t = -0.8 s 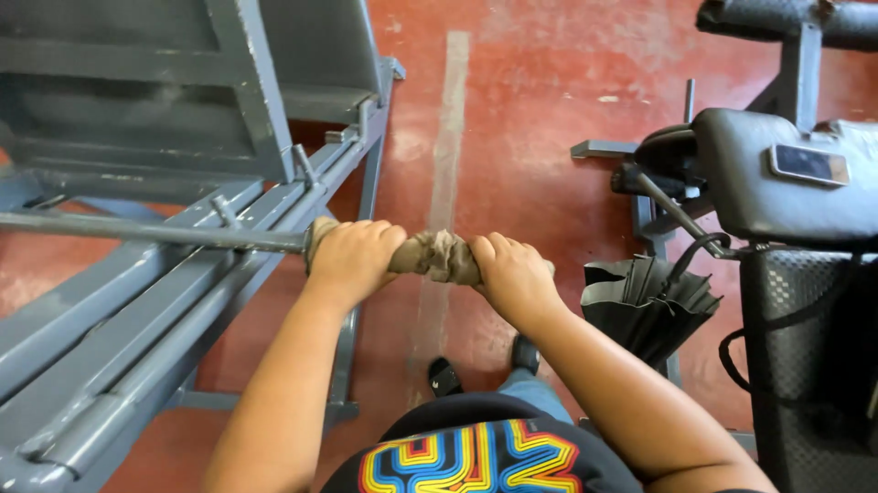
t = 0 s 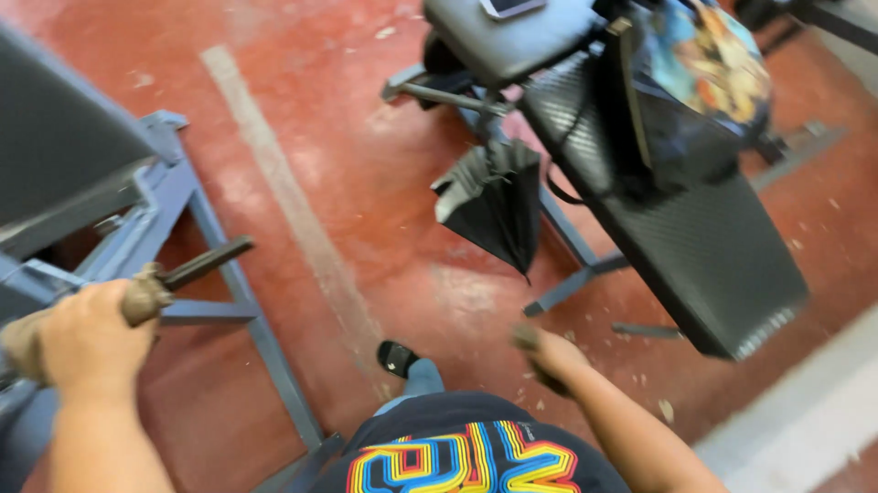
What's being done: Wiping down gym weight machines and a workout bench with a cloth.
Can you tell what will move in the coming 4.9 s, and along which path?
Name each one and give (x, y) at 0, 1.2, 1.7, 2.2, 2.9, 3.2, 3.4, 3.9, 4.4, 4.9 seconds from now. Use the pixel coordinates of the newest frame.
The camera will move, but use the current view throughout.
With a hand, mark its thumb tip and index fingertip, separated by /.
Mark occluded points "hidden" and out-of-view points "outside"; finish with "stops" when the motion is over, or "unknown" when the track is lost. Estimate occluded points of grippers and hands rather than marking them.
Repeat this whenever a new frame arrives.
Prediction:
olive-brown cloth: (85, 323) (91, 319) (61, 338) (25, 340) (58, 360) (47, 364) (57, 352) outside (75, 345) (53, 350)
olive-brown cloth: (538, 356) (253, 282) (173, 286) (178, 289) (192, 294) (174, 292) (213, 274) (181, 257) (194, 277) (208, 284)
left hand: (150, 316)/(128, 303) (107, 301)/(113, 303) (93, 297)/(107, 309) (74, 302)/(67, 307) (100, 302)/(112, 300) (85, 305)/(90, 305) (95, 310)/(88, 302) (44, 364)/outside (130, 308)/(130, 305) (109, 307)/(110, 309)
right hand: (530, 355)/(526, 349) (268, 317)/(232, 258) (215, 297)/(189, 267) (179, 293)/(164, 271) (193, 304)/(166, 282) (207, 292)/(162, 273) (260, 272)/(196, 250) (213, 283)/(140, 240) (216, 291)/(198, 261) (198, 312)/(199, 289)

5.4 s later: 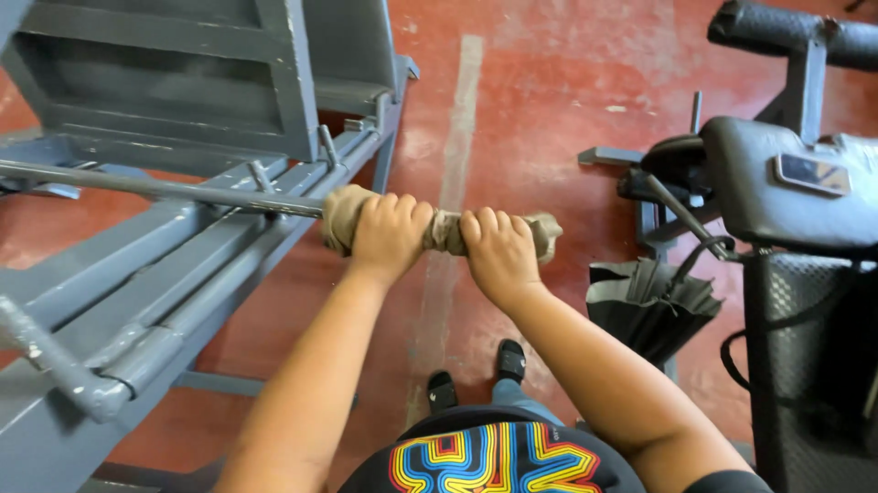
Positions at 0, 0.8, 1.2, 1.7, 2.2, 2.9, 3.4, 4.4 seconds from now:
olive-brown cloth: (368, 222) (373, 221) (435, 263) (432, 219) (486, 253) (522, 259) (482, 242) (513, 209)
olive-brown cloth: (502, 234) (486, 242) (481, 234) (516, 233) (402, 220) (441, 245) (355, 230) (476, 226)
left hand: (423, 211)/(421, 217) (418, 208)/(419, 207) (433, 256)/(386, 250) (399, 196)/(387, 211) (450, 227)/(412, 231) (487, 238)/(461, 266) (471, 216)/(445, 243) (513, 225)/(507, 261)
right hand: (473, 242)/(469, 220) (455, 231)/(469, 248) (456, 224)/(460, 239) (502, 221)/(493, 230) (381, 193)/(372, 216) (422, 235)/(419, 255) (333, 215)/(335, 235) (492, 211)/(484, 243)

